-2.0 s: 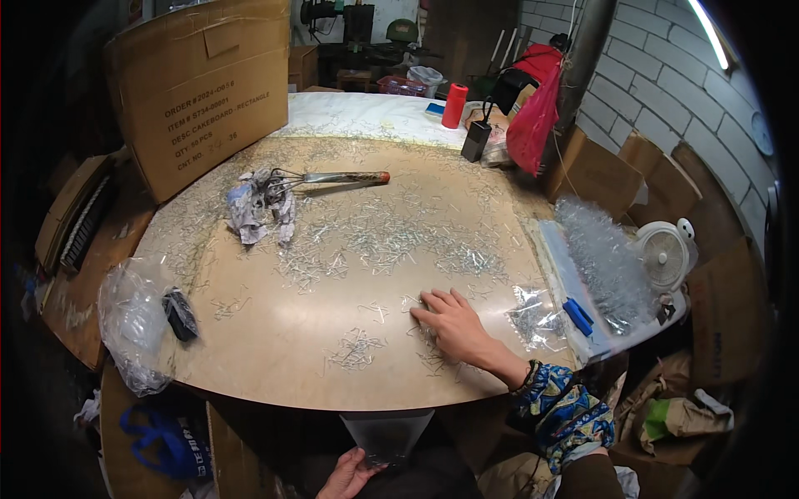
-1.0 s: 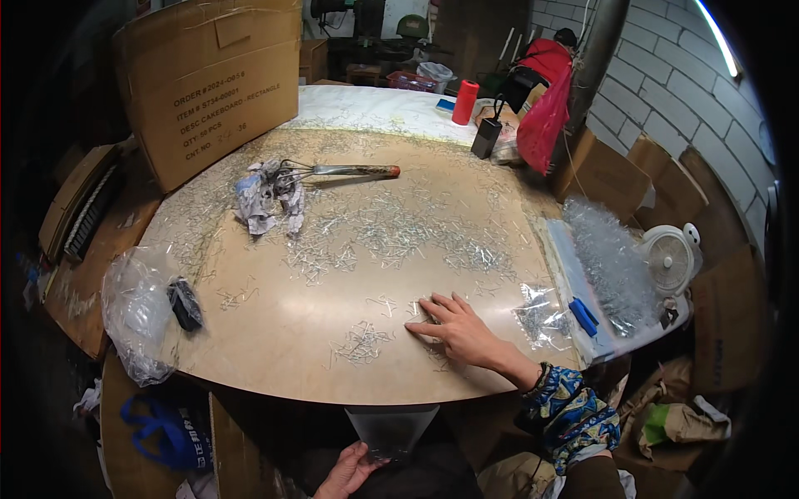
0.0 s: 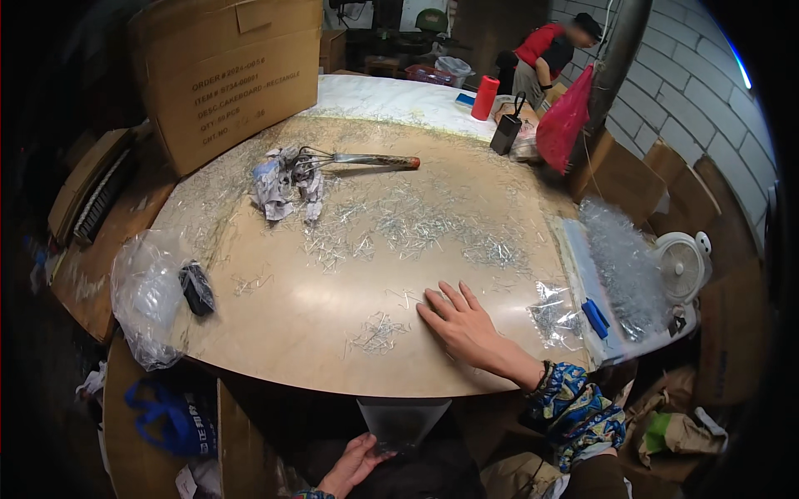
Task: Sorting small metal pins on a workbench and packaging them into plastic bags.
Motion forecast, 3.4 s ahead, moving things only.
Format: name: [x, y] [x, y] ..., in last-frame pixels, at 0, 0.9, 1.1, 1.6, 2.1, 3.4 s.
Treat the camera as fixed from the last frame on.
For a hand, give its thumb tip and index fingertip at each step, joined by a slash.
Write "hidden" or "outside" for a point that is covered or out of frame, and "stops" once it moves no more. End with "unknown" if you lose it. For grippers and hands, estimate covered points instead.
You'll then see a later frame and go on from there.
right hand: [444, 329]/[425, 303] [428, 340]/[407, 317] [429, 343]/[403, 322] [451, 350]/[429, 321] [436, 334]/[415, 309] [441, 357]/[423, 328]

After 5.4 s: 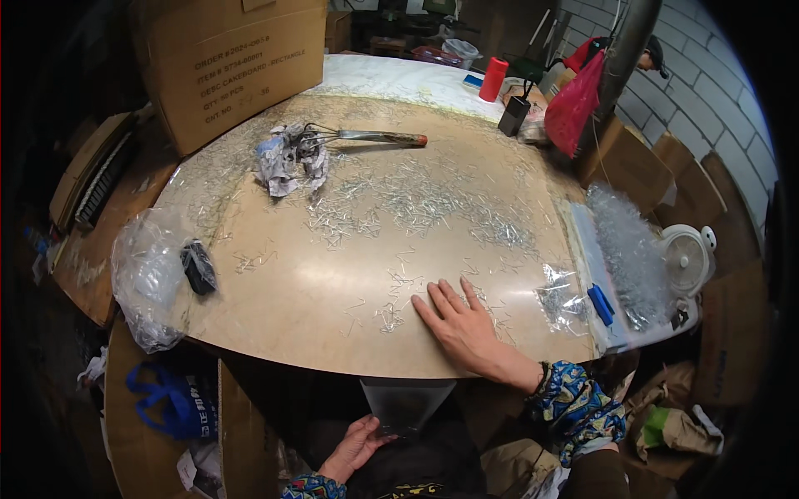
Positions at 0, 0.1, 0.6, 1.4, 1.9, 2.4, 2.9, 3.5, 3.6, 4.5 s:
small pile of metal pins: [452, 312] [453, 311] [456, 313] [458, 313] [460, 313] [463, 310] [462, 313] [460, 322] [463, 325] [462, 314]
right hand: [442, 319]/[424, 292] [450, 328]/[430, 301] [438, 307]/[422, 279] [452, 322]/[438, 292] [456, 327]/[448, 295] [461, 330]/[449, 296] [442, 309]/[427, 281] [442, 301]/[425, 275] [429, 286]/[409, 261] [453, 308]/[443, 281]

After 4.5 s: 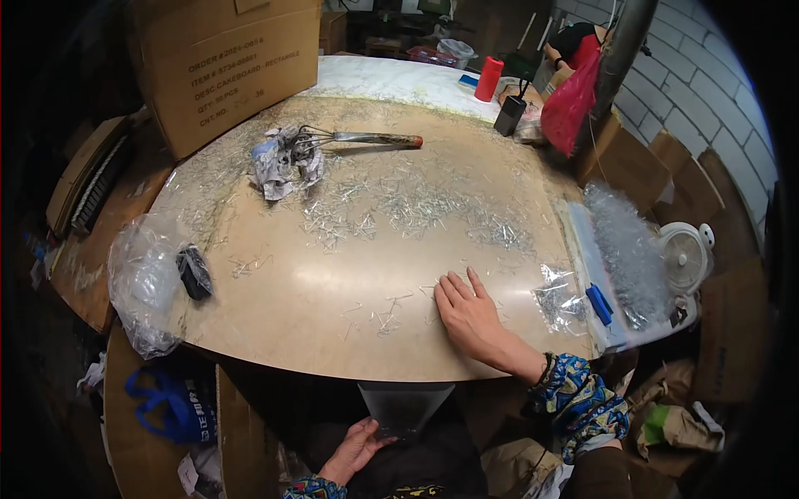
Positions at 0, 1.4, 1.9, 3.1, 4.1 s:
right hand: [452, 310]/[441, 282] [453, 313]/[441, 281] [451, 318]/[436, 286] [462, 312]/[454, 282] [420, 329]/[400, 308]

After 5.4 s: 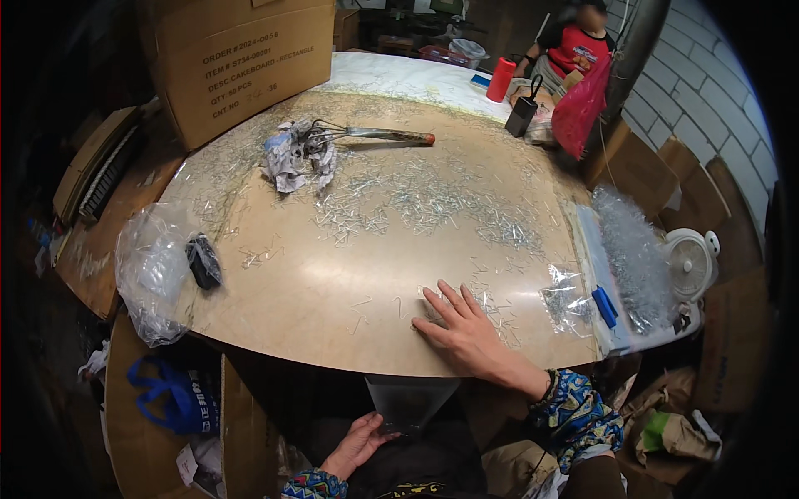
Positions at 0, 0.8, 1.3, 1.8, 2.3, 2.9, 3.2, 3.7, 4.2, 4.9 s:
small clear plastic bag: [401, 428] [394, 429] [391, 429] [389, 431] [387, 429] [395, 438] [391, 433] [391, 433] [397, 436] [384, 449]
small pile of metal pins: [472, 312] [473, 313] [473, 313] [484, 315] [461, 309] [413, 324] [412, 385] hidden hidden hidden
right hand: [438, 340]/[416, 318] [421, 354]/[405, 321] [379, 351]/[364, 320] [423, 334]/[434, 297] [426, 299]/[435, 266] [375, 315]/[378, 279] [382, 365]/[381, 340] [412, 423]/[399, 410] [416, 445]/[409, 430] [410, 456]/[402, 416]

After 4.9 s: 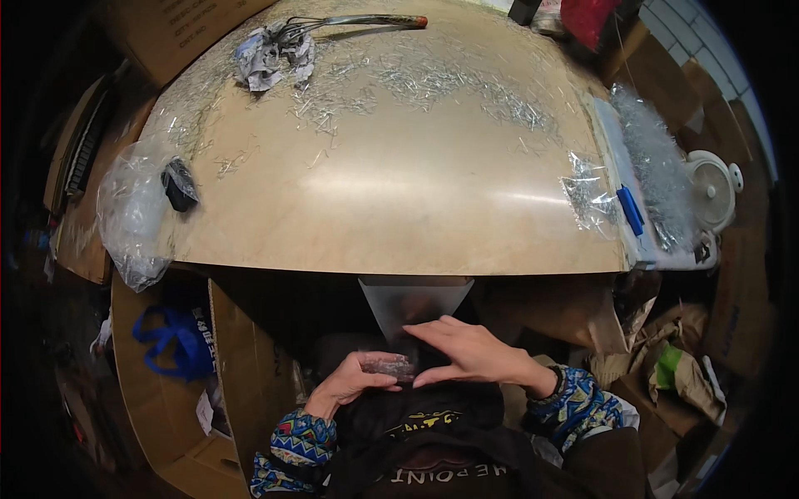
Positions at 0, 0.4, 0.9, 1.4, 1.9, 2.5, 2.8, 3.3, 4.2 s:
small clear plastic bag: [392, 368] [464, 292] [562, 176] [583, 190] stops
small clear plastic bag: hidden hidden hidden hidden hidden hidden [217, 221] [337, 292] [412, 366]
small black block: [180, 186] [180, 186] [180, 186] [180, 186] [162, 190] [175, 164] stops
left hand: [392, 380]/[402, 357] [385, 351]/[391, 321] [361, 295]/[370, 278] [230, 244]/[207, 229] [170, 221]/[153, 209] [184, 199]/[174, 192] [233, 251]/[222, 235] [333, 311]/[332, 300] [387, 362]/[386, 357]
right hand: [420, 377]/[410, 327] [473, 250]/[467, 255] [573, 166]/[577, 166] [477, 224]/[474, 206] [411, 244]/[404, 227] [412, 247]/[406, 232] [405, 254]/[397, 237] [355, 316]/[354, 299] [438, 364]/[435, 357]

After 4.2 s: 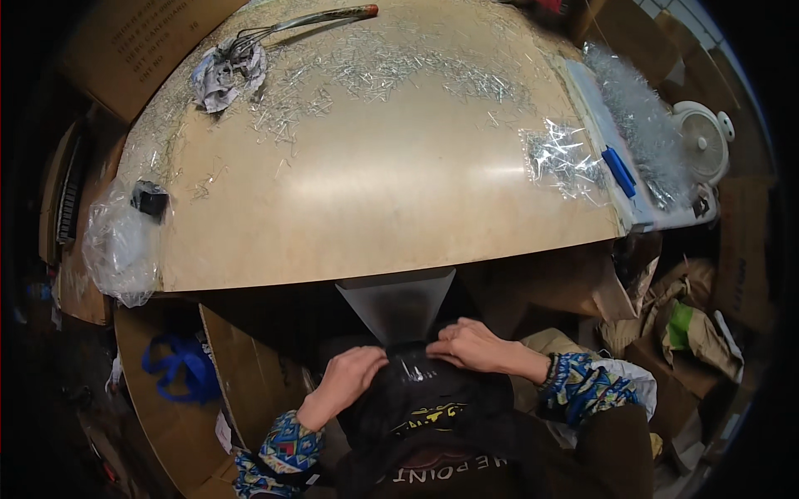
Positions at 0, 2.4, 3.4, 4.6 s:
small clear plastic bag: [409, 363] [402, 339] [400, 351] [378, 329]
small pile of metal pins: hidden [372, 259] [397, 345] [378, 332]
left hand: [384, 362]/[382, 357] [402, 354]/[410, 339] [405, 364]/[413, 345] [349, 304]/[374, 282]
right hand: [436, 357]/[433, 350] [381, 195]/[376, 172] [428, 357]/[409, 345] [398, 335]/[387, 307]

